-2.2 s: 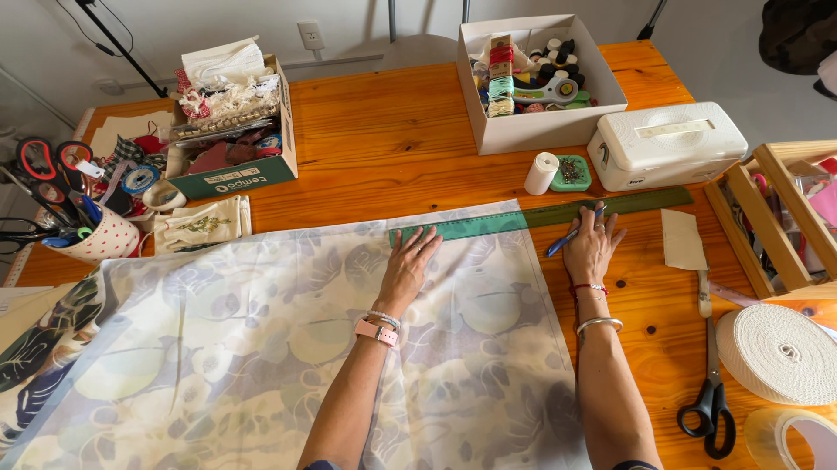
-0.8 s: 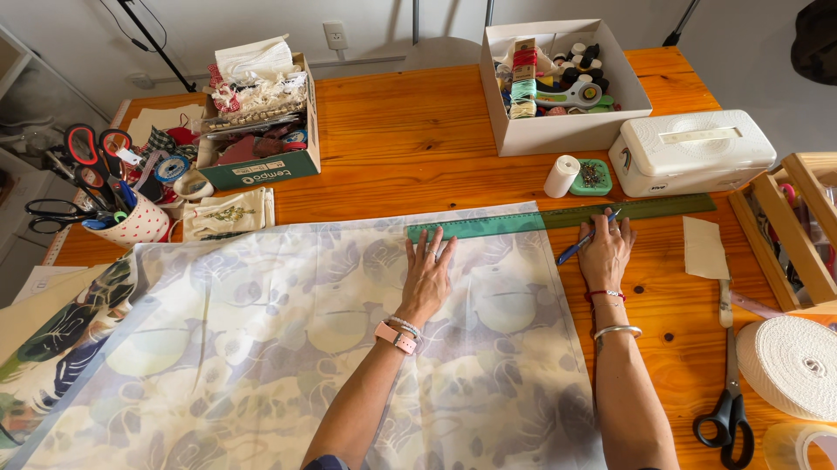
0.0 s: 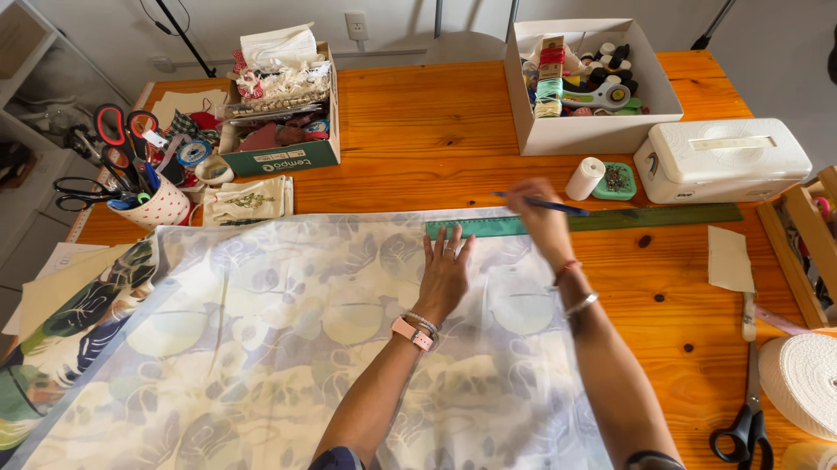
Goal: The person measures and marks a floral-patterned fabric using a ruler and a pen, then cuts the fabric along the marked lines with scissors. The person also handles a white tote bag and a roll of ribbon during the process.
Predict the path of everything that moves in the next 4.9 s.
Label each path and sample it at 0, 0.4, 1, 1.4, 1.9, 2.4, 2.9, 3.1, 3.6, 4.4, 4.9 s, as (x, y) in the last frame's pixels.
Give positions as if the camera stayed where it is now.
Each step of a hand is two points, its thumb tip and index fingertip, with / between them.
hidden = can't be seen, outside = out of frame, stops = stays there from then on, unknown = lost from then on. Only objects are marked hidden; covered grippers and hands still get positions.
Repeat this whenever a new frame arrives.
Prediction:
blue pen: (544, 204) (471, 197) (469, 199) (480, 198) (571, 191) (587, 190) (557, 187) (486, 195) (433, 186) (559, 236) (584, 226)
right hand: (504, 198)/(506, 185) (443, 207)/(445, 205) (443, 209)/(443, 207) (455, 207)/(457, 204) (545, 201)/(546, 198) (565, 200)/(567, 198) (542, 202)/(547, 202) (488, 208)/(492, 206) (423, 205)/(433, 205) (553, 237)/(544, 223) (566, 247)/(573, 214)

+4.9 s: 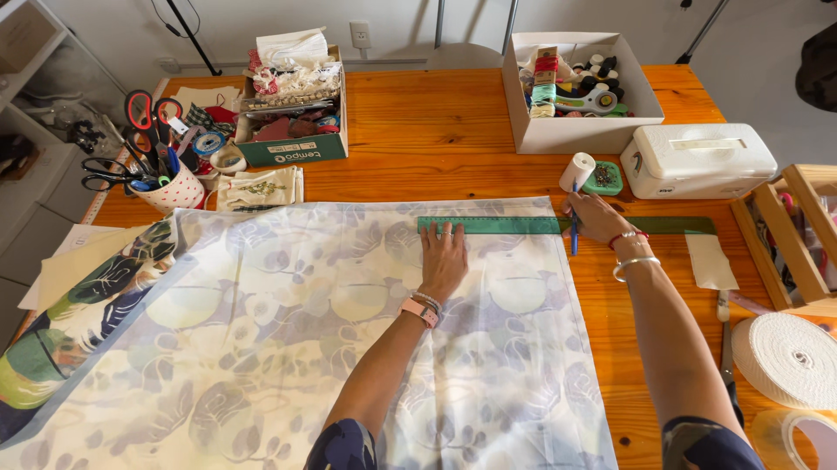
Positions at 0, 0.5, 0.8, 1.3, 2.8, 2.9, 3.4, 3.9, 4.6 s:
green transparent ruler: (566, 225) (561, 249) (559, 342) (536, 375) (608, 359) (605, 361) (596, 359) (594, 361) (589, 359)
blue pen: (574, 219) (580, 251) (581, 340) (542, 375) (634, 374) (634, 378) stops
left hand: (461, 242)/(461, 225) (461, 314)/(455, 296) (368, 326)/(345, 296) (366, 320)/(346, 285) (459, 385)/(480, 367) (459, 382)/(475, 367) (461, 380)/(469, 369) (460, 379)/(464, 367) (454, 381)/(463, 367)
right hand: (557, 239)/(564, 209) (565, 255)/(564, 240) (561, 334)/(559, 329) (530, 359)/(529, 361) (607, 371)/(628, 368) (608, 371)/(627, 371) (610, 370)/(626, 372) (610, 371)/(625, 374) (606, 367)/(619, 371)

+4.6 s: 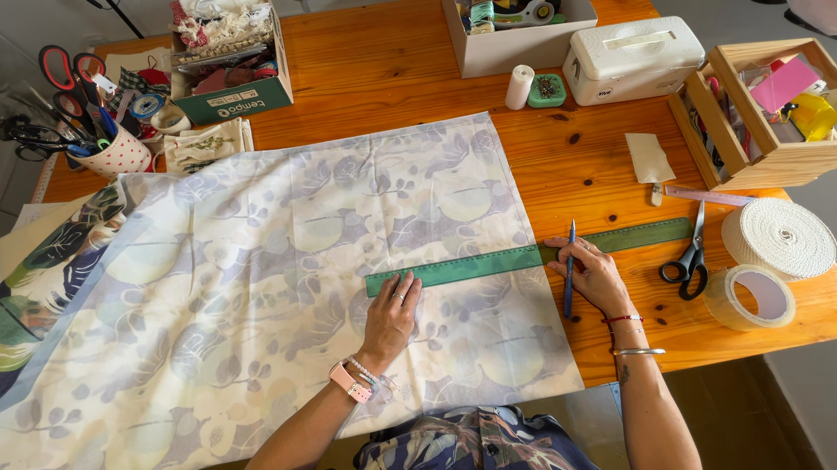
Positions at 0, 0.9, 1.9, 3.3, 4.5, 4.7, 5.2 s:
green transparent ruler: (532, 256) (544, 250) (560, 250) stops
blue pen: (570, 269) (578, 265) (584, 260) (594, 249) (436, 245) (452, 237) (549, 218)
left hand: (411, 296)/(418, 283) (419, 298)/(433, 281) (422, 300)/(439, 284) (423, 302)/(439, 284) (429, 307)/(438, 285) stops
right hand: (550, 262)/(561, 263) (559, 259)/(571, 257) (562, 254)/(578, 255) (558, 228)/(548, 215) (417, 254)/(418, 253) (435, 247)/(438, 244) (528, 229)/(530, 232)

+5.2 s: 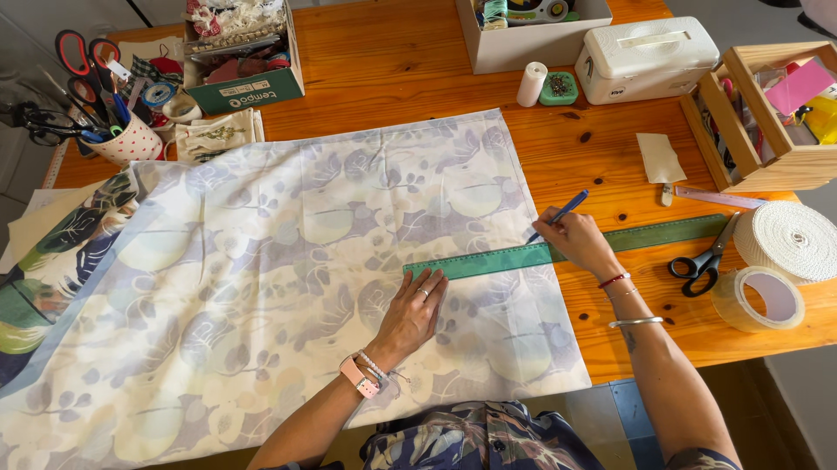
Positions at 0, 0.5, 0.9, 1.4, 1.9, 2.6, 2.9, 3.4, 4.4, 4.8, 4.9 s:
green transparent ruler: (568, 249) (568, 248) (568, 250) (553, 233) (454, 246) (406, 299) stops
blue pen: (558, 217) (575, 217) (576, 227) (576, 241) (498, 274) (406, 351) (405, 349) (412, 366) stops
left hand: (437, 301)/(447, 281) (438, 299)/(447, 280) (439, 292)/(445, 281) (394, 240)/(408, 232) (344, 201)/(330, 173) (385, 206)/(384, 180) stops
right hand: (538, 226)/(540, 229) (554, 226)/(554, 232) (548, 225)/(540, 225) (572, 244)/(560, 229) (489, 278)/(484, 256) (399, 354)/(404, 331) (392, 351)/(402, 331) (393, 375)/(411, 333) stops

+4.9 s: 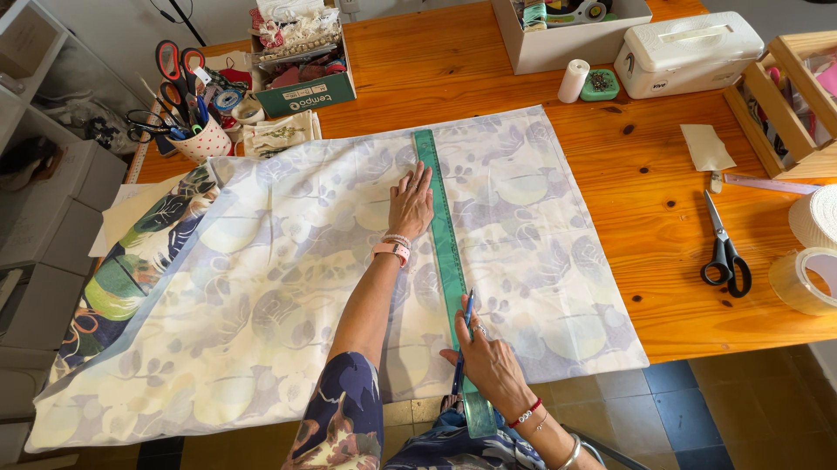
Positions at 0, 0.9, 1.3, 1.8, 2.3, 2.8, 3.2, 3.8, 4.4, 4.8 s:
blue pen: (464, 342) (462, 342) (468, 332) (469, 141) (458, 126) (455, 136) (470, 205) (477, 230) (461, 185) (440, 190)
right hand: (443, 350)/(460, 312) (442, 351)/(460, 313) (447, 333)/(460, 295) (460, 140)/(459, 137) (450, 123)/(448, 123) (447, 133)/(446, 136) (457, 205)/(462, 210) (468, 232)/(474, 242) (450, 185)/(465, 197) (442, 201)/(430, 188)

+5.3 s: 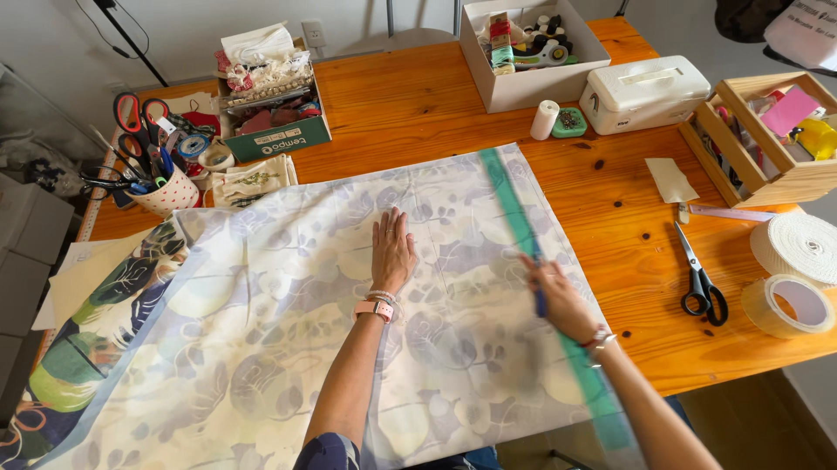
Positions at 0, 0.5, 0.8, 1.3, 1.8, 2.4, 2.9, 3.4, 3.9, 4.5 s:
green transparent ruler: (549, 285) (615, 250) (602, 238) (602, 258) stops
blue pen: (538, 277) (612, 246) (580, 232) stops
black-handled scissors: (698, 277) (698, 277) (698, 277) (708, 271) (716, 262) (585, 159) (572, 126) (549, 117) stops
left hand: (410, 236)/(405, 214) (414, 238)/(407, 216) (415, 239)/(410, 216) (420, 235)/(423, 223) (432, 208)/(432, 201) (501, 170)/(491, 149) (518, 130)/(515, 130) (517, 125)/(517, 122) stops
right hand: (541, 265)/(524, 283) (597, 262)/(595, 247) (593, 247)/(569, 226) (717, 304)/(712, 288) (716, 284)/(732, 268) (592, 191)/(588, 165) (579, 152)/(571, 139) (564, 136)/(548, 123) stops

